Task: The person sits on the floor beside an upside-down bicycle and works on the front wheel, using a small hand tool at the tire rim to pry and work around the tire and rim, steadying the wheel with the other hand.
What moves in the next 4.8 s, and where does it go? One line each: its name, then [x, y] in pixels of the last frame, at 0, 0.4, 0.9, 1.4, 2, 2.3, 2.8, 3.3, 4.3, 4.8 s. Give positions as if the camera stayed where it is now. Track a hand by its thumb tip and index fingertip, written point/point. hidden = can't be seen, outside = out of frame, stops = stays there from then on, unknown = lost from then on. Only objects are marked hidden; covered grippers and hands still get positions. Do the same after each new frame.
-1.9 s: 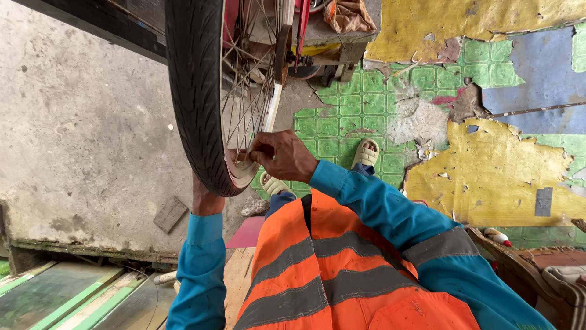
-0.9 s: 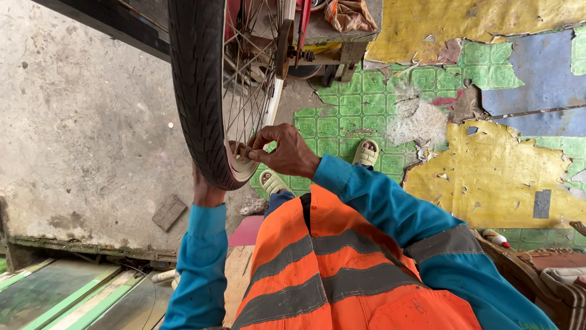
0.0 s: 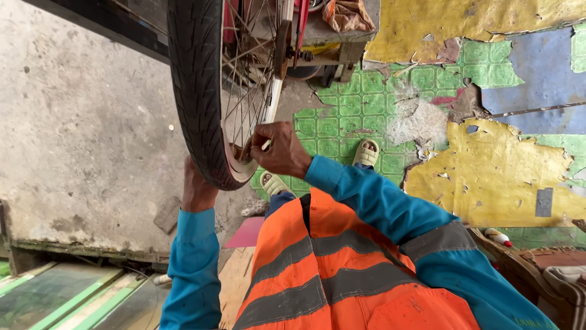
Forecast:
left hand: [221, 155]/[226, 149] [194, 148]/[208, 136] [203, 148]/[210, 135] [230, 141]/[228, 131] [219, 154]/[221, 145] [218, 142]/[224, 133] [221, 141]/[227, 131] [212, 149]/[221, 139] [211, 145]/[220, 140] [215, 142]/[224, 136]
right hand: [253, 149]/[254, 149] [247, 151]/[248, 149] [253, 146]/[258, 147] [271, 154]/[273, 152] [254, 155]/[258, 154] [254, 151]/[259, 153] [253, 149]/[259, 152] [252, 154]/[254, 154] stops

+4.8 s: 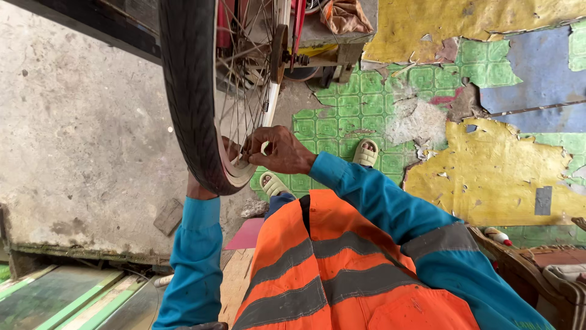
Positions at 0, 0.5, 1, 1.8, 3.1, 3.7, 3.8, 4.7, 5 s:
small flat brown strip tool: [244, 155] [245, 157] [265, 156] [243, 161] [238, 161] [243, 161] stops
left hand: [214, 145]/[223, 138] [222, 145]/[228, 134] [236, 154]/[236, 138] [221, 176]/[216, 155] [218, 167]/[217, 157] [217, 166]/[218, 154] [206, 166]/[213, 152] [212, 171]/[218, 156] [213, 170]/[214, 153]
right hand: [253, 160]/[256, 157] [259, 158]/[264, 157] [280, 162]/[285, 161] [257, 160]/[262, 156] [248, 161]/[248, 156] [258, 161]/[261, 159] [255, 161]/[259, 159] [256, 160]/[262, 157] [253, 167]/[256, 164]

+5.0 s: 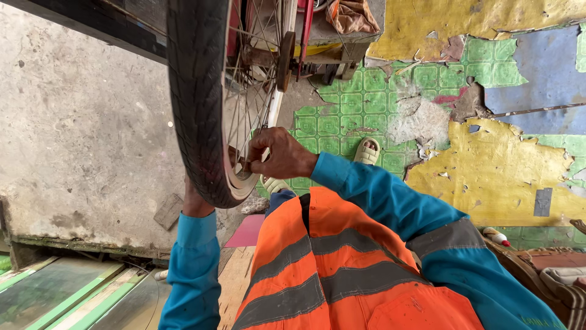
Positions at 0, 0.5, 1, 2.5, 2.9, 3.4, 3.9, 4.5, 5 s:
bicycle wheel with black tire: [229, 93] [225, 90] [216, 91] [200, 87] [200, 86] [199, 87] [211, 88] [218, 87] [218, 87]
left hand: [214, 170]/[215, 153] [207, 164]/[221, 153] [225, 163]/[224, 155] [217, 163]/[220, 159] [222, 169]/[225, 164] [217, 175]/[221, 168] [227, 171]/[227, 163] [225, 169]/[227, 159] [208, 165]/[214, 151]

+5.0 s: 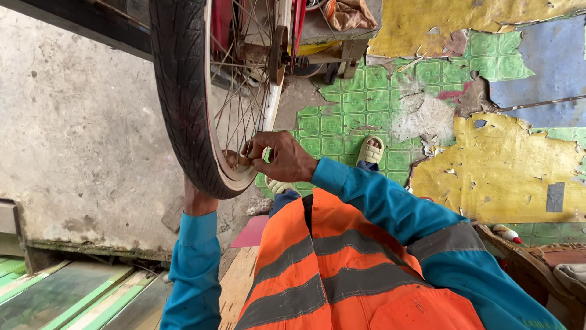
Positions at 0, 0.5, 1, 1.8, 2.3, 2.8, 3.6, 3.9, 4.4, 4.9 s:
small flat brown strip tool: [244, 160] [243, 159] [243, 158] [242, 158] [241, 159] [242, 159] [260, 155] [256, 159] [253, 169] [248, 158]
left hand: [211, 165]/[216, 151] [209, 161]/[214, 148] [199, 155]/[211, 143] [208, 159]/[219, 149] [202, 154]/[218, 146] [207, 151]/[217, 150] [224, 159]/[226, 153] [224, 159]/[227, 154] [219, 163]/[225, 156] [216, 169]/[219, 156]
right hand: [258, 162]/[262, 160] [256, 161]/[259, 160] [252, 157]/[254, 156] [255, 154]/[258, 156] [253, 157]/[256, 157] [254, 161]/[255, 160] [277, 159]/[278, 158] [271, 164]/[274, 163] [265, 171]/[269, 169] [258, 156]/[259, 152]

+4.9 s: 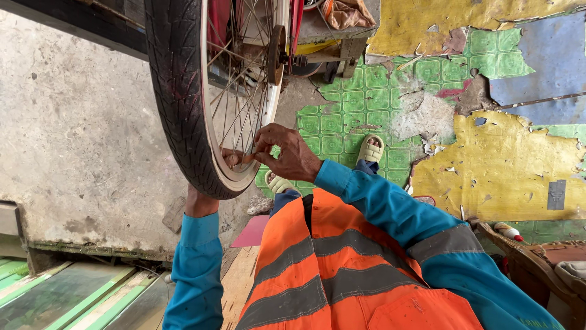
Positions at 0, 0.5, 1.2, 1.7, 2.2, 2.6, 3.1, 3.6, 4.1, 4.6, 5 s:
small flat brown strip tool: [247, 158] [239, 160] [241, 158] [241, 160] [244, 159] [243, 159] [243, 159] [251, 156] [261, 152] [248, 160] [244, 159]
left hand: [215, 170]/[219, 156] [229, 154]/[233, 142] [204, 151]/[219, 141] [212, 163]/[217, 154] [208, 162]/[219, 152] [207, 153]/[220, 149] [218, 149]/[225, 147] [219, 156]/[226, 151] [229, 159]/[232, 151] [230, 164]/[232, 155] [233, 152]/[234, 143]
right hand: [257, 156]/[259, 152] [250, 163]/[250, 159] [255, 154]/[256, 153] [252, 158]/[254, 156] [254, 157]/[253, 156] [256, 158]/[257, 155] [252, 161]/[253, 157] [270, 153]/[273, 154] [278, 153]/[279, 152] [261, 156]/[265, 155] [256, 158]/[255, 158]

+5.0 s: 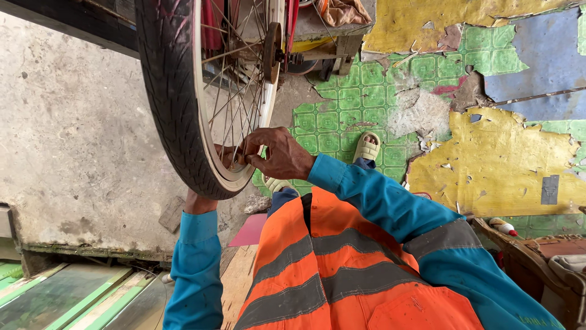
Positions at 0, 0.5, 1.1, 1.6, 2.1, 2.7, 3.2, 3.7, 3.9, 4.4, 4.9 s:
bicycle wheel with black tire: [209, 88] [214, 88] [229, 85] [242, 88] [249, 74] [247, 70] [249, 72] [246, 74] [248, 76] [248, 75] [244, 79]
small flat brown strip tool: [241, 158] [242, 157] [243, 155] [250, 150] [259, 143] stops
left hand: [229, 151]/[231, 141] [227, 148]/[227, 137] [223, 156]/[224, 144] [230, 149]/[231, 139] [241, 144]/[244, 134] [240, 140]/[243, 139] [242, 141]/[245, 139] [243, 141]/[246, 137] [230, 136]/[241, 132] [243, 142]/[245, 139] [233, 148]/[237, 137]
right hand: [253, 157]/[252, 157] [251, 156]/[251, 155] [254, 153]/[253, 152] [259, 150]/[257, 151] [260, 141]/[262, 139] [259, 143]/[259, 142] [261, 144]/[261, 143] [261, 139]/[260, 140] [261, 147]/[261, 146] [261, 140]/[260, 138] [278, 145]/[276, 143]

